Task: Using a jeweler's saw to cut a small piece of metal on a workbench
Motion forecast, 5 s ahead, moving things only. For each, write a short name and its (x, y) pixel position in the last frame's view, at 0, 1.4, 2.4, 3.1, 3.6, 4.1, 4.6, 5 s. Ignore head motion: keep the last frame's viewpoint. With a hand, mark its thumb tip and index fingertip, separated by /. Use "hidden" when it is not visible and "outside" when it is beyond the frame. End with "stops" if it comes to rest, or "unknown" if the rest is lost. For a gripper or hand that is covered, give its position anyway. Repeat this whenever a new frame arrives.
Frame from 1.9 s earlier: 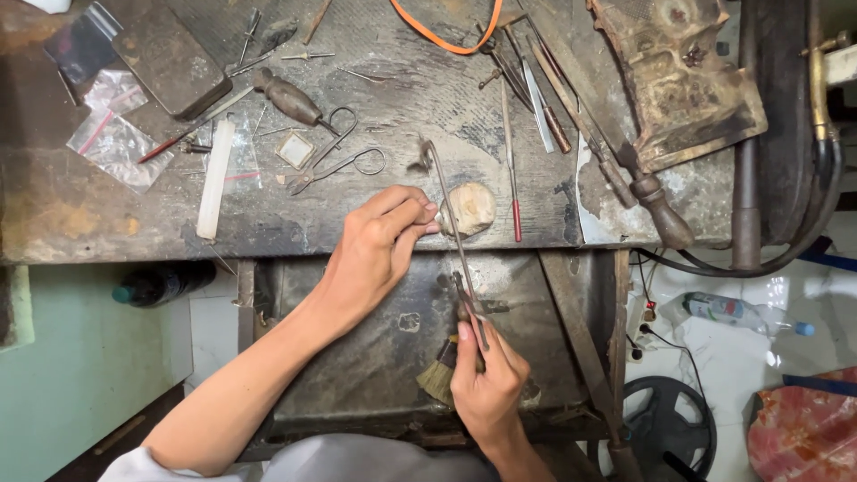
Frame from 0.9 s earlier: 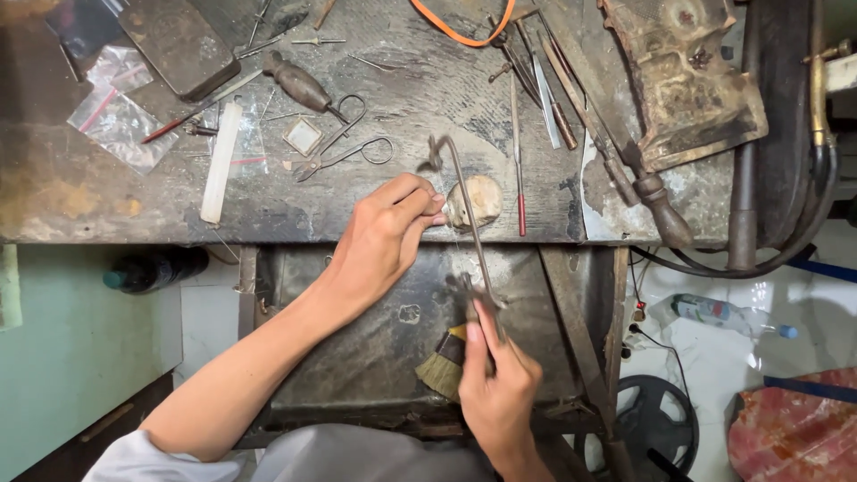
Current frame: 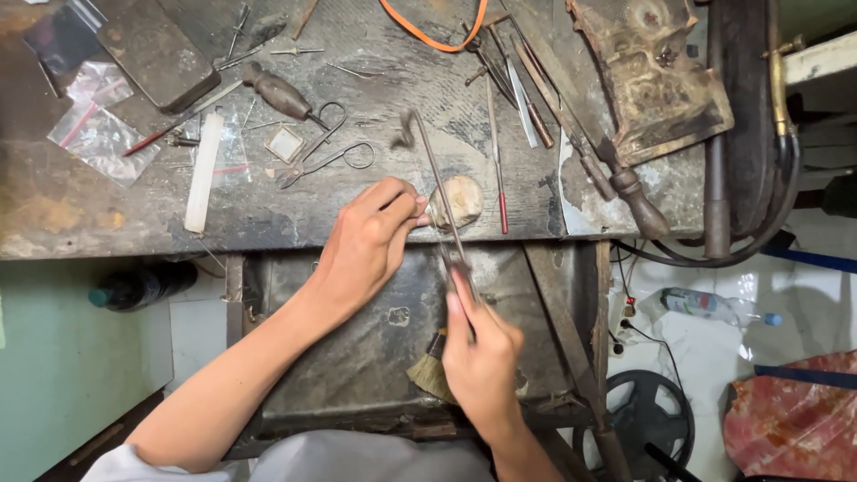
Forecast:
jeweler's saw: (451, 220) (451, 222) (460, 237) (453, 220) (448, 201) (456, 229) (465, 246) (463, 240)
right hand: (450, 301)/(455, 271) (454, 310)/(457, 278) (462, 323)/(465, 297) (454, 313)/(458, 284) (450, 296)/(456, 266) (459, 320)/(461, 288) (468, 341)/(472, 308) (466, 335)/(471, 301)

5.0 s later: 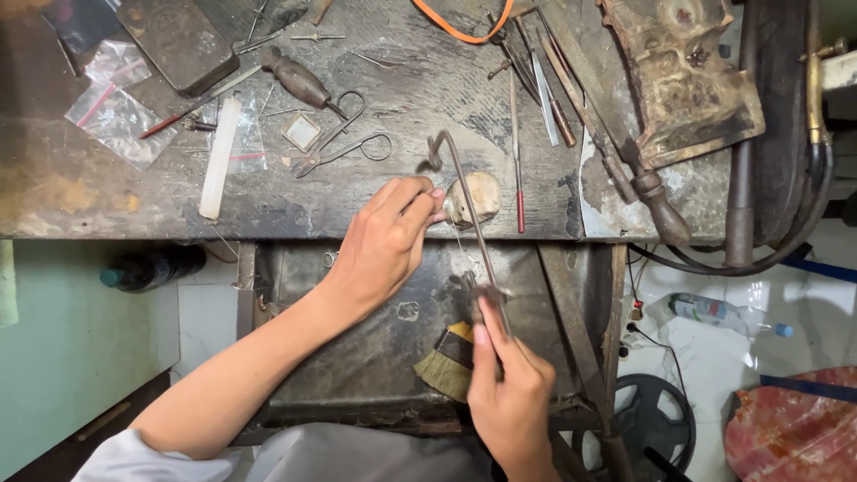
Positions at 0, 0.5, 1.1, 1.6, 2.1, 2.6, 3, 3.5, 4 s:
jeweler's saw: (479, 238) (470, 208) (480, 223) (475, 219) (472, 213) (467, 207) (470, 212) (480, 242) (474, 219)
right hand: (478, 335)/(484, 300) (465, 303)/(471, 270) (474, 322)/(481, 293) (468, 316)/(475, 288) (468, 306)/(473, 276) (468, 303)/(474, 272) (469, 306)/(475, 276) (476, 336)/(482, 308) (473, 317)/(480, 285)

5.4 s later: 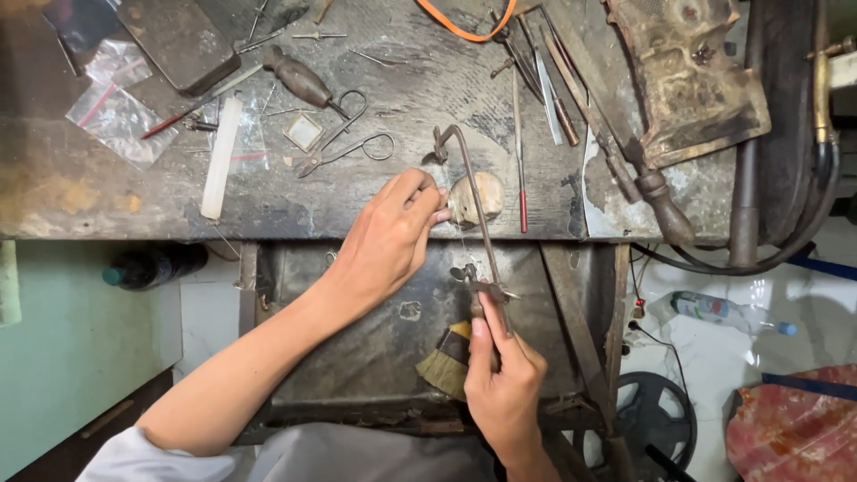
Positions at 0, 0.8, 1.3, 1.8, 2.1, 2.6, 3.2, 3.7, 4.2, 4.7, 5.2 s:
jeweler's saw: (483, 230) (486, 236) (479, 214) (473, 202) (478, 210) (477, 210) (482, 219) (479, 212) (485, 231) (479, 211) (518, 235)
right hand: (477, 326)/(484, 295) (481, 330)/(488, 301) (473, 308)/(479, 276) (471, 301)/(476, 269) (472, 304)/(479, 275) (473, 305)/(479, 274) (476, 313)/(484, 282) (475, 305)/(482, 275) (482, 322)/(489, 292) (476, 304)/(482, 274) (501, 323)/(511, 296)

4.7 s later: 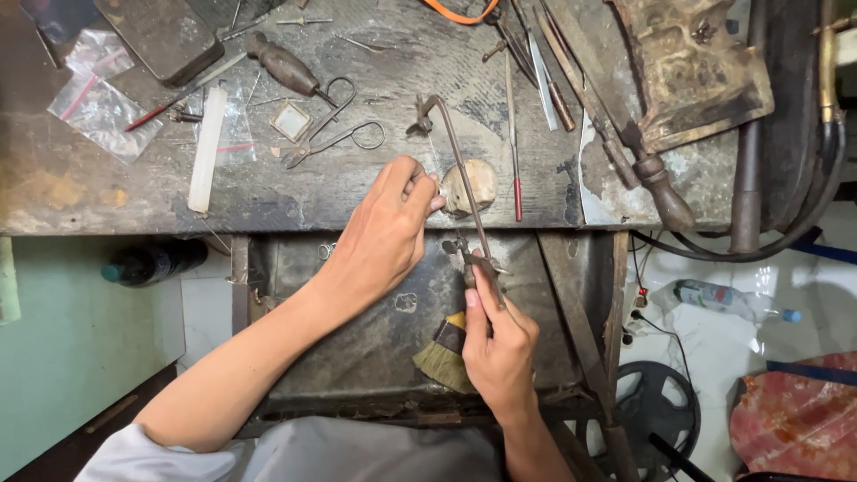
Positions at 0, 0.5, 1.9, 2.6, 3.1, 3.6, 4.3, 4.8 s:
jeweler's saw: (473, 202) (513, 226) (517, 227) (536, 226) (517, 222) (463, 214) (459, 207) (467, 203)
left hand: (430, 198)/(421, 206) (436, 196)/(424, 197) (453, 210)/(444, 187) (437, 195)/(438, 172) (441, 193)/(435, 179) (430, 192)/(431, 181) (431, 192)/(426, 195) (430, 192)/(428, 192)
right hand: (470, 296)/(477, 265) (496, 315)/(507, 288) (500, 316)/(514, 286) (501, 319)/(515, 293) (493, 316)/(503, 289) (468, 304)/(473, 278) (460, 296)/(467, 274) (463, 296)/(469, 271)

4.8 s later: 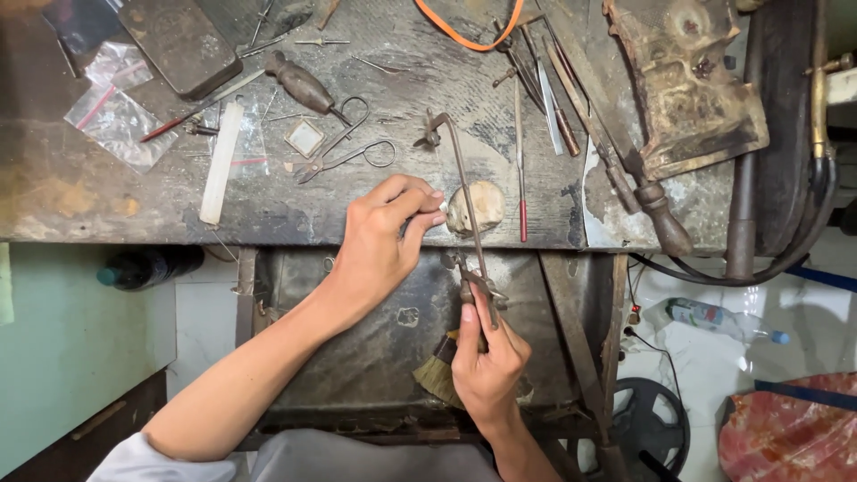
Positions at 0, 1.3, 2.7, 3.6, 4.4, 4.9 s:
jeweler's saw: (473, 221) (472, 240) (474, 222) (480, 245) (466, 215) (505, 218)
left hand: (438, 211)/(436, 210) (437, 209)/(434, 215) (437, 209)/(430, 216) (433, 206)/(425, 217) (438, 213)/(426, 219) (427, 206)/(415, 208)
right hand: (467, 312)/(474, 288) (473, 330)/(480, 300) (471, 315)/(478, 289) (478, 338)/(484, 307) (463, 306)/(472, 279) (487, 313)/(495, 292)

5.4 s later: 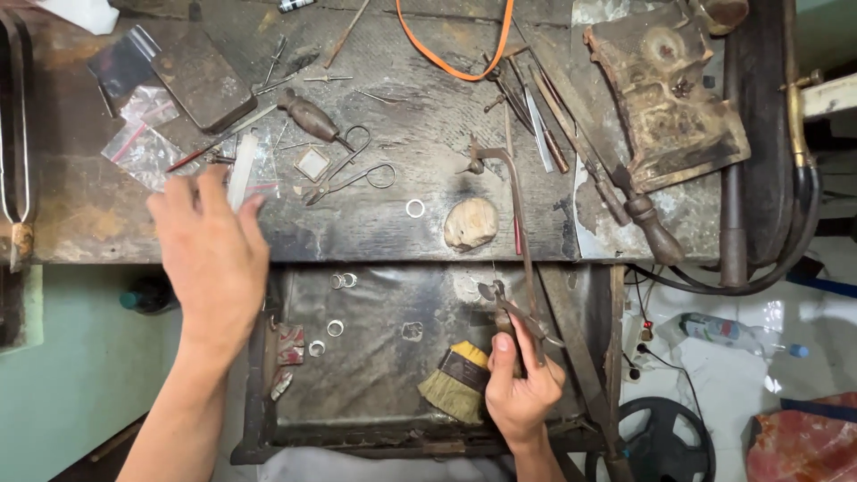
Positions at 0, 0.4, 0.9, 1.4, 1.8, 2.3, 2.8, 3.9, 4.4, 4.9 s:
jeweler's saw: (525, 248) (491, 269) (446, 289) (532, 270) (530, 262) (485, 235) (461, 231) (454, 230) (464, 252) (456, 221)
small silver ring: (415, 208) (415, 208) (415, 208) (415, 208) (414, 206) (446, 215) stops
white wax candle: (241, 181) (375, 267) (362, 271) (213, 195) (286, 196) stops
left hand: (255, 194)/(220, 173) (366, 280)/(377, 280) (345, 268)/(357, 297) (222, 197)/(192, 173) (388, 238)/(426, 199) (445, 222)/(446, 209) (438, 219)/(438, 214) (436, 215)/(434, 221) stops
right hand: (501, 339)/(512, 318) (475, 359)/(483, 335) (463, 371)/(467, 344) (507, 360)/(511, 336) (501, 354)/(507, 327) (481, 326)/(491, 301) (467, 316)/(474, 300) (461, 317)/(469, 293) (478, 345)/(483, 315) (467, 308)/(470, 280)

